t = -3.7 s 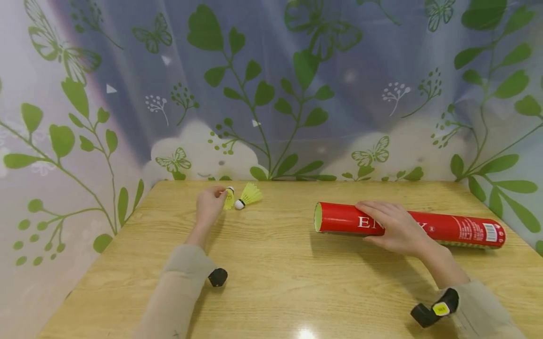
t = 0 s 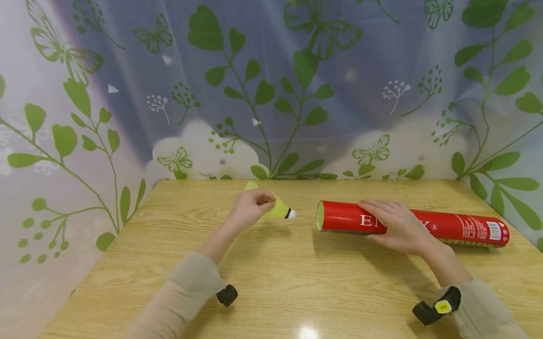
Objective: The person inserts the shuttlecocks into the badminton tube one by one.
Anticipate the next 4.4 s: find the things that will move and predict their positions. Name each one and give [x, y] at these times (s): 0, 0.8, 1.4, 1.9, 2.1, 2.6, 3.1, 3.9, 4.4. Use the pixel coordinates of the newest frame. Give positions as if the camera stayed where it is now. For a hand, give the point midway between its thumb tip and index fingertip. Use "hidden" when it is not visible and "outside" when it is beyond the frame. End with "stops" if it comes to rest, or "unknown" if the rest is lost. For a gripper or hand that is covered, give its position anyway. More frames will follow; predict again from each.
yellow shuttlecock: [281, 210] [308, 212] [317, 215] [316, 214] [316, 214] [319, 214] [319, 214] hidden hidden
left hand: [275, 202] [300, 207] [312, 207] [308, 208] [310, 210] [316, 210] [320, 212] [320, 213] [294, 204]

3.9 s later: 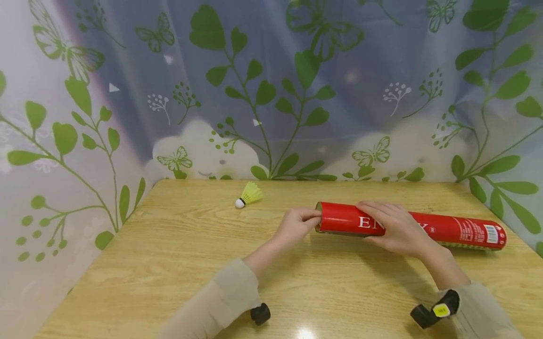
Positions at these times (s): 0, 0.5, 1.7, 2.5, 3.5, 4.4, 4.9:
yellow shuttlecock: [249, 195] [249, 195] [252, 195] [252, 195] [248, 201] [243, 207] [256, 206]
left hand: [320, 215] [294, 205] [252, 183] [253, 188] [250, 190] [243, 194] [252, 195]

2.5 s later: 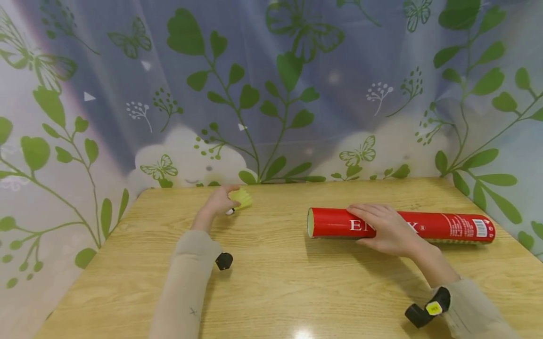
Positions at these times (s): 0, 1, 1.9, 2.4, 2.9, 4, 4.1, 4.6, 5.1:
yellow shuttlecock: [240, 201] [236, 207] [231, 214] [244, 212] [255, 210] [286, 212] [289, 212] [300, 211] [305, 213]
left hand: [242, 193] [238, 195] [231, 200] [240, 200] [248, 201] [274, 206] [277, 207] [289, 213] [298, 219]

